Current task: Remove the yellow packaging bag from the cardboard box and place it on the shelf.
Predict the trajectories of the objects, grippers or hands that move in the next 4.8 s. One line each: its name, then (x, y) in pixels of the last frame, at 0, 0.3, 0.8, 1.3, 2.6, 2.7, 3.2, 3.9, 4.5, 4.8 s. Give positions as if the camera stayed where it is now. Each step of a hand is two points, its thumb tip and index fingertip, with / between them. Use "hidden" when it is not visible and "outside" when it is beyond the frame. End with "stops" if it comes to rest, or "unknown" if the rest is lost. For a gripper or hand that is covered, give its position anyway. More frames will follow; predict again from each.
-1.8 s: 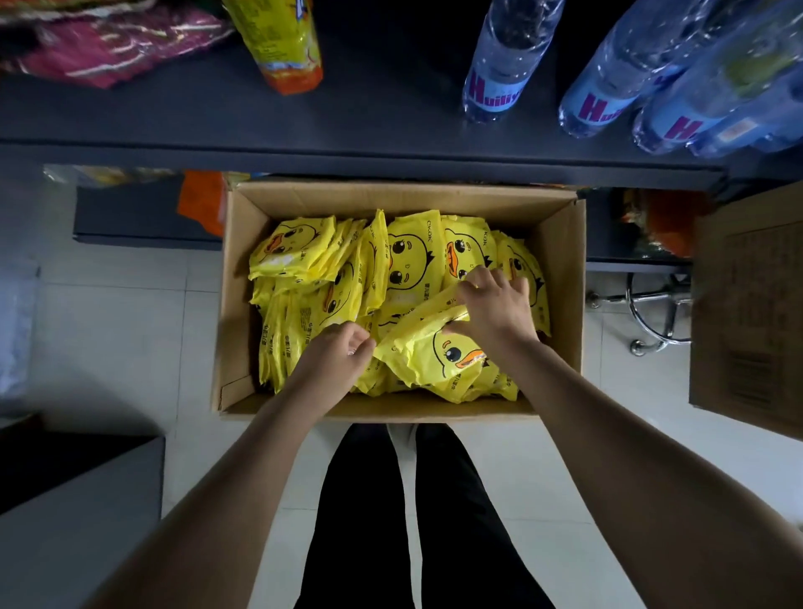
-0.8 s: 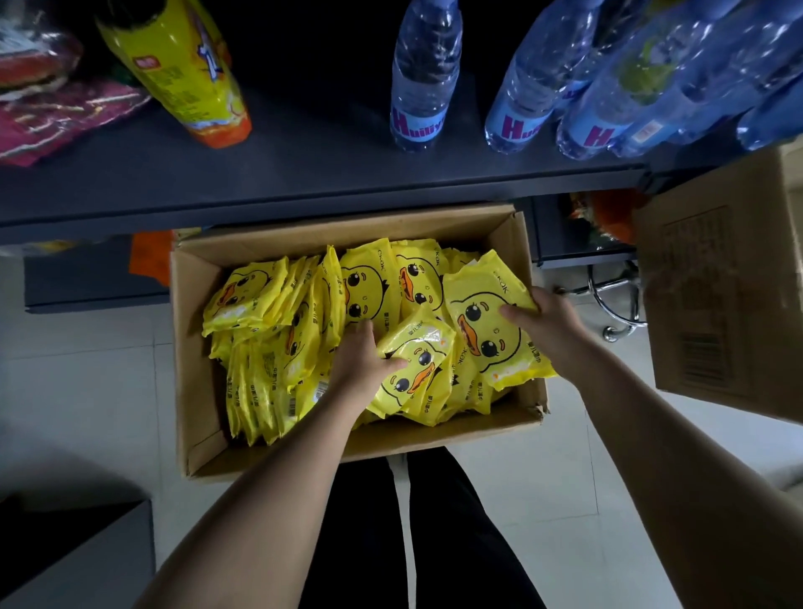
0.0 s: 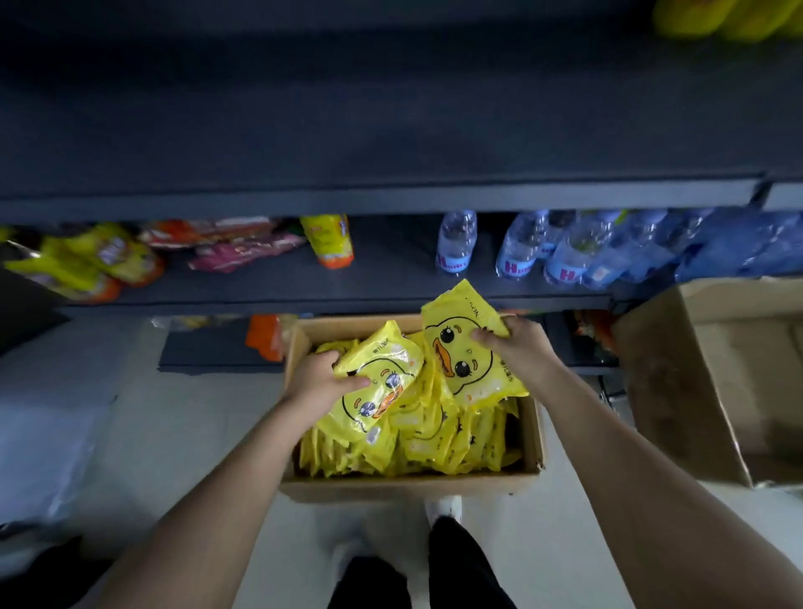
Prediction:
yellow duck-print pack: (467, 345) (397, 313) hidden hidden outside outside outside outside outside outside
yellow duck-print pack: (374, 380) (142, 402) hidden hidden outside outside outside outside stops
left hand: (376, 381)/(352, 374) (209, 353)/(184, 348) unknown
right hand: (470, 330)/(474, 328) (381, 299)/(404, 308) unknown

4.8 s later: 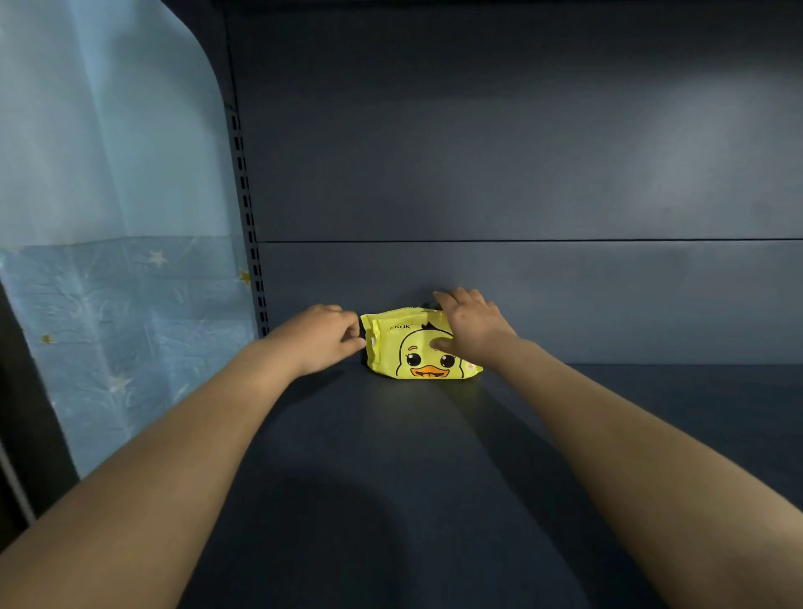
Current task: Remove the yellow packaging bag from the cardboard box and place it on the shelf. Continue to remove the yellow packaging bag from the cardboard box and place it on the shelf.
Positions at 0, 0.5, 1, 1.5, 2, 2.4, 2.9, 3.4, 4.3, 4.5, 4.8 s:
yellow duck-print pack: (424, 348) (453, 359) stops
left hand: (365, 338)/(356, 335) (442, 322)/(419, 310) outside unknown
right hand: (430, 338)/(434, 291) (574, 343)/(579, 311) outside unknown

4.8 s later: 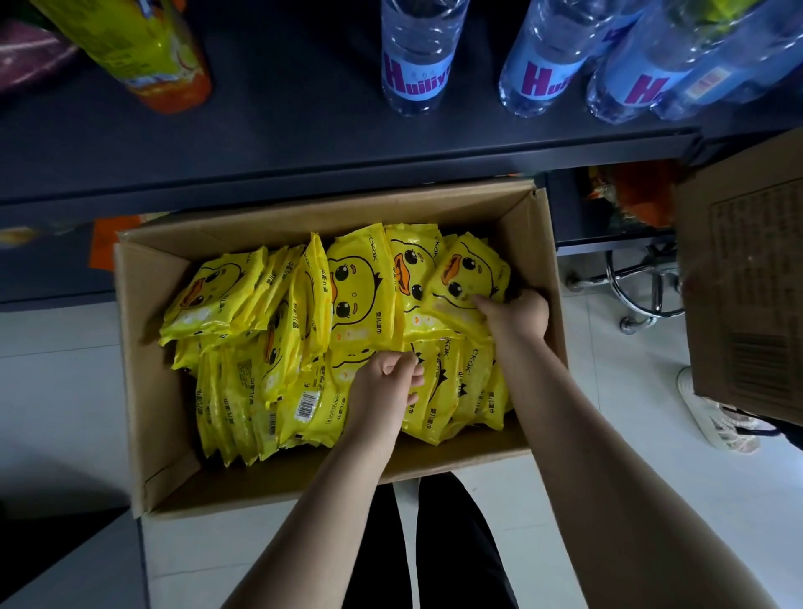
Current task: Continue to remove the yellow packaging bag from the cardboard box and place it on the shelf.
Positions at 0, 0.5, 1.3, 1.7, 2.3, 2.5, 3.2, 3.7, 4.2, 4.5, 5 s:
yellow duck-print pack: (465, 284) (501, 260) (530, 269) (513, 255) hidden hidden hidden hidden hidden hidden hidden
yellow duck-print pack: (413, 274) (413, 274) (418, 331) (324, 397) hidden hidden hidden hidden hidden hidden hidden
left hand: (412, 353)/(422, 359) (451, 318)/(449, 336) (420, 360)/(406, 365) (252, 395)/(246, 386) unknown
right hand: (472, 295)/(507, 295) (517, 256)/(516, 256) (544, 259)/(540, 262) (534, 228)/(530, 225) unknown

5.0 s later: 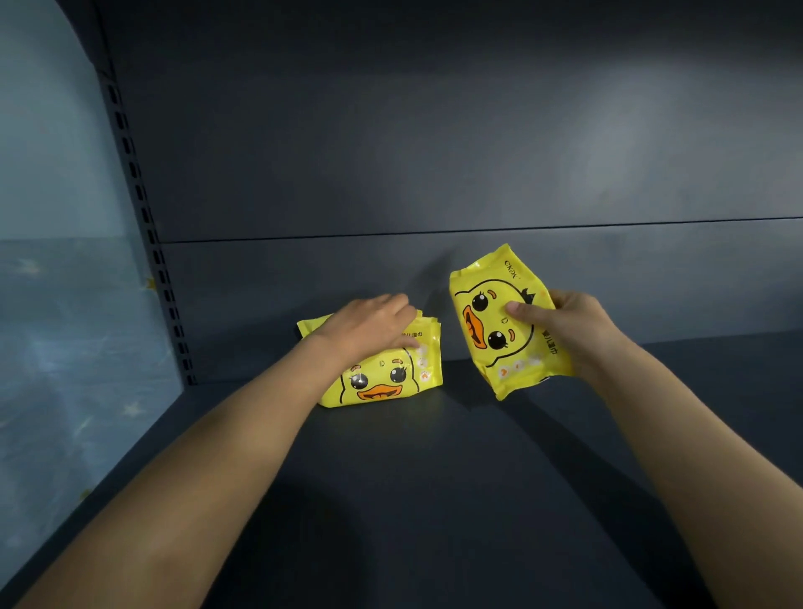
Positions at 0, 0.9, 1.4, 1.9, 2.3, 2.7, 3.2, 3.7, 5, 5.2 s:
yellow duck-print pack: (508, 321) (383, 371) (364, 366) (373, 367) stops
yellow duck-print pack: (379, 369) (283, 359) (283, 359) hidden hidden hidden hidden hidden hidden hidden
left hand: (420, 336)/(401, 311) (270, 336)/(251, 343) (292, 352)/(272, 357) (340, 342)/(322, 331) (564, 356)/(499, 327) unknown
right hand: (503, 306)/(508, 306) (369, 381)/(363, 316) (351, 379)/(348, 310) (440, 360)/(445, 317) (759, 384)/(729, 332) outside unknown

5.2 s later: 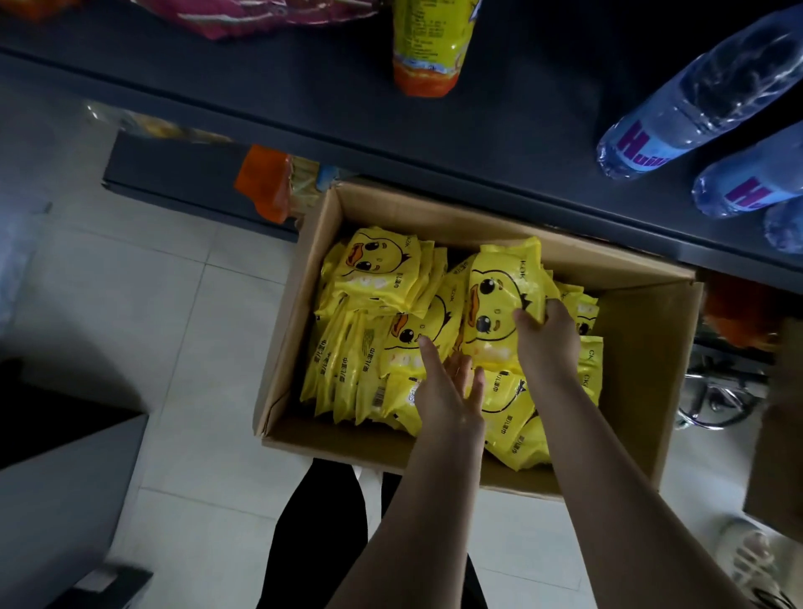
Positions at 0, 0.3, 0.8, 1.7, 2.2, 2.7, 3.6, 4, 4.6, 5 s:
yellow duck-print pack: (502, 303) (509, 306) (498, 327) hidden hidden hidden hidden hidden hidden hidden
yellow duck-print pack: (419, 329) (420, 328) (396, 352) hidden hidden hidden hidden hidden hidden hidden
left hand: (429, 335)/(458, 352) (436, 332)/(450, 345) (402, 370)/(398, 390) unknown
right hand: (521, 305)/(531, 309) (533, 310)/(546, 307) (501, 330)/(534, 322) unknown

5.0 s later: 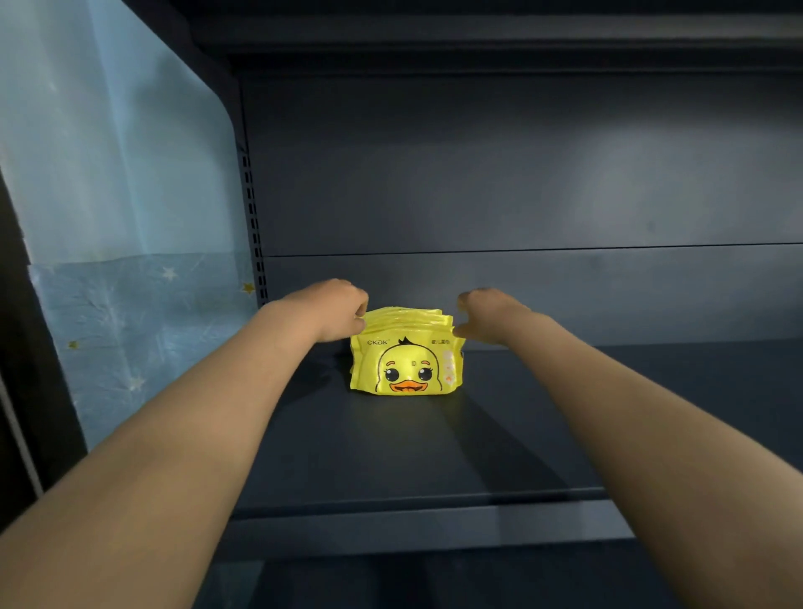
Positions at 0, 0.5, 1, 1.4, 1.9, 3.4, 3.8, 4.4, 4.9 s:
left hand: (366, 319)/(360, 313) (589, 322)/(574, 328) outside outside outside outside outside outside outside
right hand: (454, 328)/(461, 307) (728, 325)/(719, 307) outside outside outside outside outside outside outside

